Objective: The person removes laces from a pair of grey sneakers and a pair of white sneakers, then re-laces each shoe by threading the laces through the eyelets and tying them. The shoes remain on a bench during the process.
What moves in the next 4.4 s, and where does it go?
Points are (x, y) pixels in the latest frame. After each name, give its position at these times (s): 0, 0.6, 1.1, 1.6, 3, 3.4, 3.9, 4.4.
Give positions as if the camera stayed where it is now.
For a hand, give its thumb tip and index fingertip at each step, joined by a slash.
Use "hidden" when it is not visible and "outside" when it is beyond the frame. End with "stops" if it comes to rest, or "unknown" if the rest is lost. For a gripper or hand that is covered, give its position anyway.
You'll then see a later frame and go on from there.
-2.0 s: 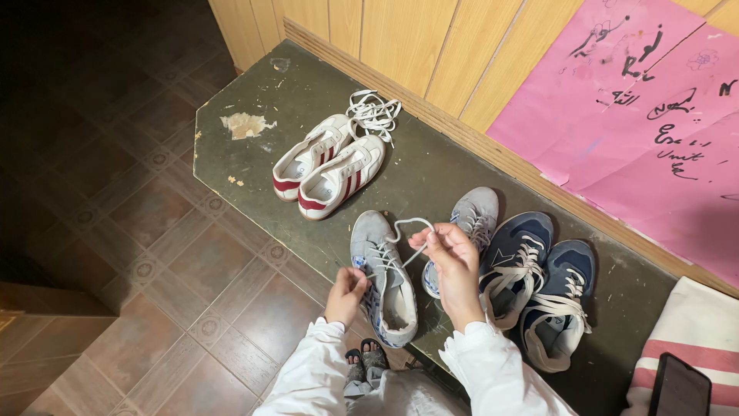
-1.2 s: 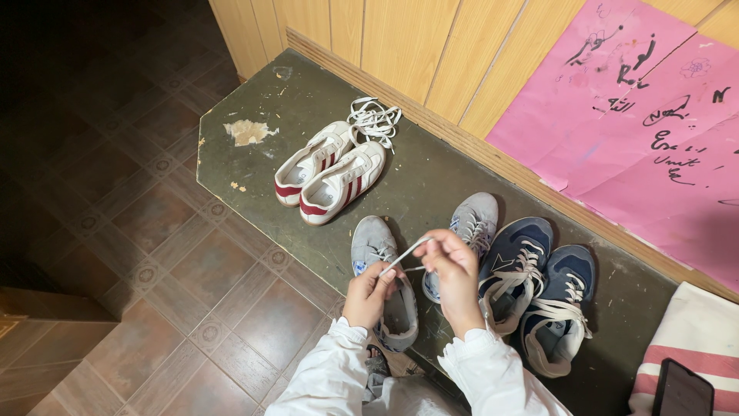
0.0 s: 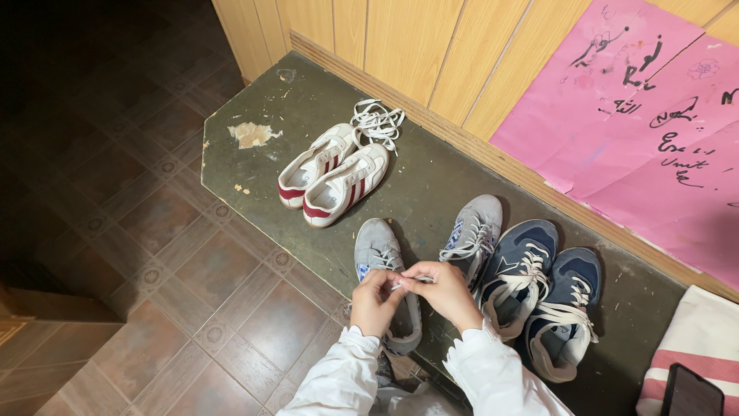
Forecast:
grey sneaker with blue pattern: (385, 277) (385, 286) stops
grey shoelace: (394, 275) (392, 276) (390, 278) (383, 275) (383, 279) (379, 282) (379, 281) (388, 276)
left hand: (405, 288)/(397, 280) (391, 298)/(373, 291) (377, 292)/(374, 288) (376, 293)/(373, 290) (359, 289)/(360, 288) (332, 292)/(332, 291) (328, 297)/(329, 295) (385, 293)/(375, 294)
right hand: (404, 282)/(405, 276) (405, 281)/(401, 277) (391, 299)/(391, 292) (390, 289)/(391, 284) (392, 295)/(390, 288) (397, 290)/(393, 286) (403, 291)/(395, 276) (406, 290)/(409, 275)

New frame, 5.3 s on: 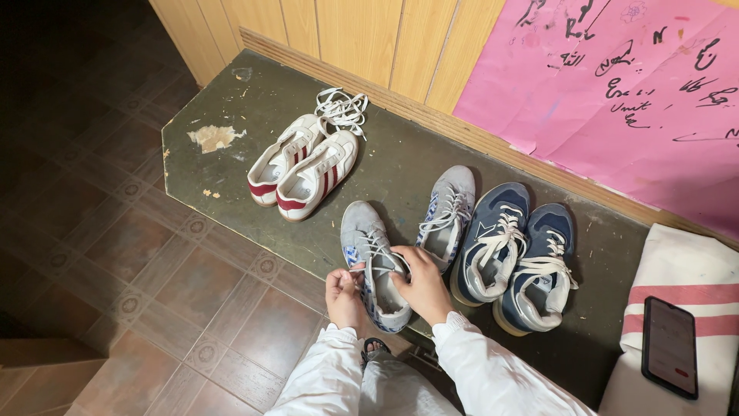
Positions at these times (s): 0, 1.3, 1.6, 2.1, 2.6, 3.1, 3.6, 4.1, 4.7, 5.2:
left hand: (346, 273)/(349, 272) (364, 281)/(361, 281) (347, 287)/(347, 289) (330, 289)/(331, 289) (328, 282)/(330, 281) (358, 281)/(368, 278) (343, 260)/(330, 242) (391, 279)/(393, 283) (334, 278)/(342, 283) (331, 269)/(308, 262)
right hand: (394, 276)/(394, 250) (392, 264)/(408, 239) (395, 261)/(405, 244) (397, 261)/(403, 247) (398, 261)/(403, 251) (399, 260)/(403, 254) (398, 264)/(399, 256) (381, 252)/(368, 260) (428, 224)/(416, 232) (407, 236)/(403, 241)

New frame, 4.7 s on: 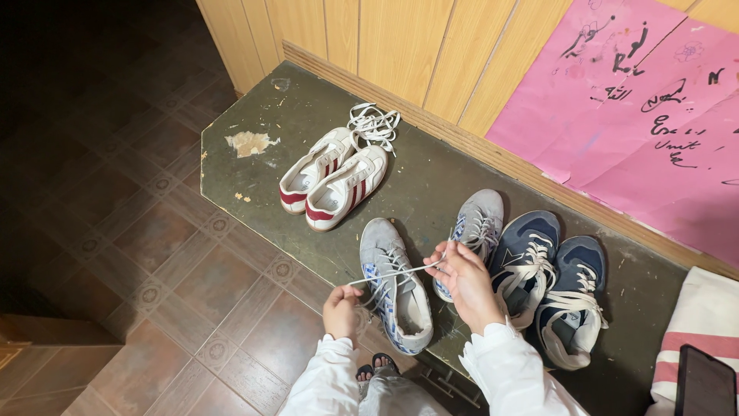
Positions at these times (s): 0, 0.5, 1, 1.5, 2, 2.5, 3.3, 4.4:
left hand: (350, 288)/(358, 294) (350, 279)/(328, 270) (400, 274)/(399, 272) (406, 288)/(401, 282) (405, 286)/(401, 282) (406, 283)/(402, 278) (411, 286)/(409, 284) (399, 295)/(384, 281)
right hand: (453, 244)/(440, 250) (430, 254)/(425, 258) (412, 267)/(402, 261) (416, 286)/(414, 276) (418, 283)/(420, 276) (417, 285)/(417, 276) (419, 284)/(419, 275) (437, 271)/(436, 269)

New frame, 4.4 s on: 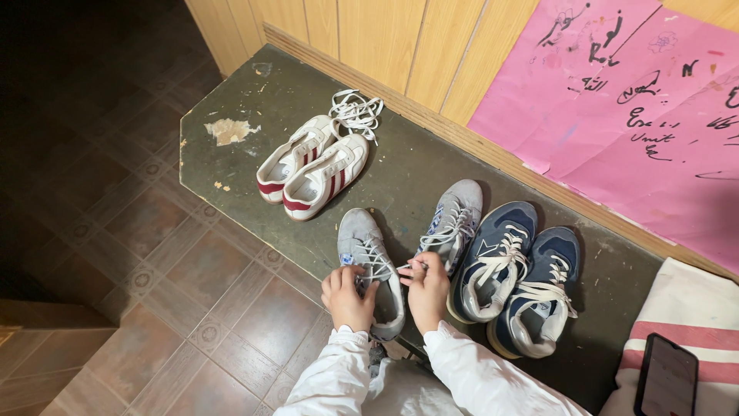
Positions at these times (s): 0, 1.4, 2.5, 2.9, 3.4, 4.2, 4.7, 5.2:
left hand: (376, 286)/(361, 272) (377, 292)/(349, 292) (372, 287)/(358, 282) (373, 288)/(359, 283) (370, 284)/(359, 281) (357, 277)/(355, 279) stops
right hand: (415, 262)/(413, 260) (400, 266)/(403, 268) (413, 266)/(413, 266) (407, 269)/(406, 268) (400, 275)/(400, 272) (415, 267)/(413, 268) (407, 268)/(406, 270) (405, 269)/(404, 270)

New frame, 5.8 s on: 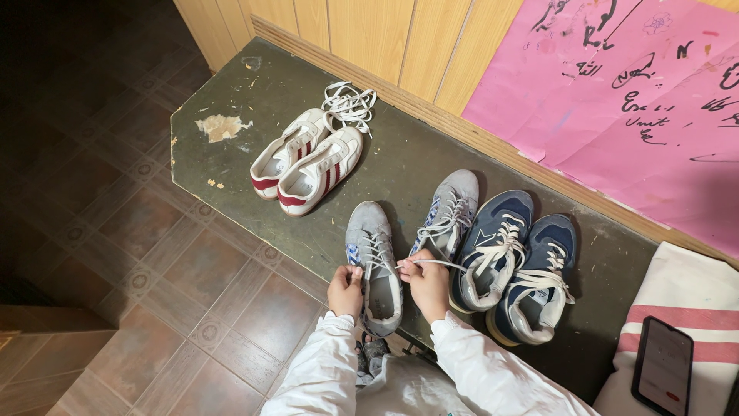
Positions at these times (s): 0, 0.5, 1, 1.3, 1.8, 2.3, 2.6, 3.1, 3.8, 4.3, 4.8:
left hand: (359, 268)/(357, 273) (357, 268)/(357, 272) (355, 268)/(355, 272) (371, 272)/(363, 273) (383, 275)/(360, 264) (375, 276)/(361, 268) (371, 272)/(361, 271) (370, 271)/(359, 273) (371, 269)/(359, 270) (378, 271)/(361, 262) (370, 270)/(361, 267)
right hand: (406, 261)/(405, 263) (399, 264)/(400, 264) (403, 260)/(404, 261) (397, 266)/(400, 264) (397, 265)/(412, 275) (378, 252)/(386, 226) (377, 256)/(380, 235) (382, 250)/(385, 236) (384, 240)/(378, 235) (380, 253)/(390, 238) (379, 263)/(390, 240)

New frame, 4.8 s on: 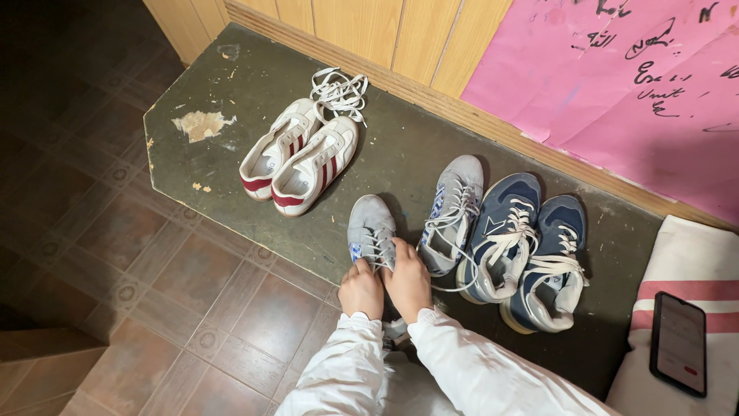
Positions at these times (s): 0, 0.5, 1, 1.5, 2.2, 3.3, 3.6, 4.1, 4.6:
grey shoelace: (379, 247) (379, 247) (379, 247) (385, 252) (384, 257) (389, 256) (395, 254) (394, 244) (401, 258)
left hand: (374, 270)/(364, 268) (383, 266)/(357, 249) (384, 275)/(363, 268) (372, 270)/(368, 272) (368, 265)/(356, 270) (359, 250)/(377, 240) (353, 243)/(376, 230) (343, 246)/(357, 231) (375, 266)/(368, 262)
right hand: (386, 265)/(395, 239) (392, 266)/(401, 240) (393, 270)/(397, 244) (408, 268)/(412, 264) (409, 271)/(410, 267) (409, 263)/(406, 252) (387, 290)/(383, 275) (431, 251)/(419, 248) (433, 245)/(402, 251)

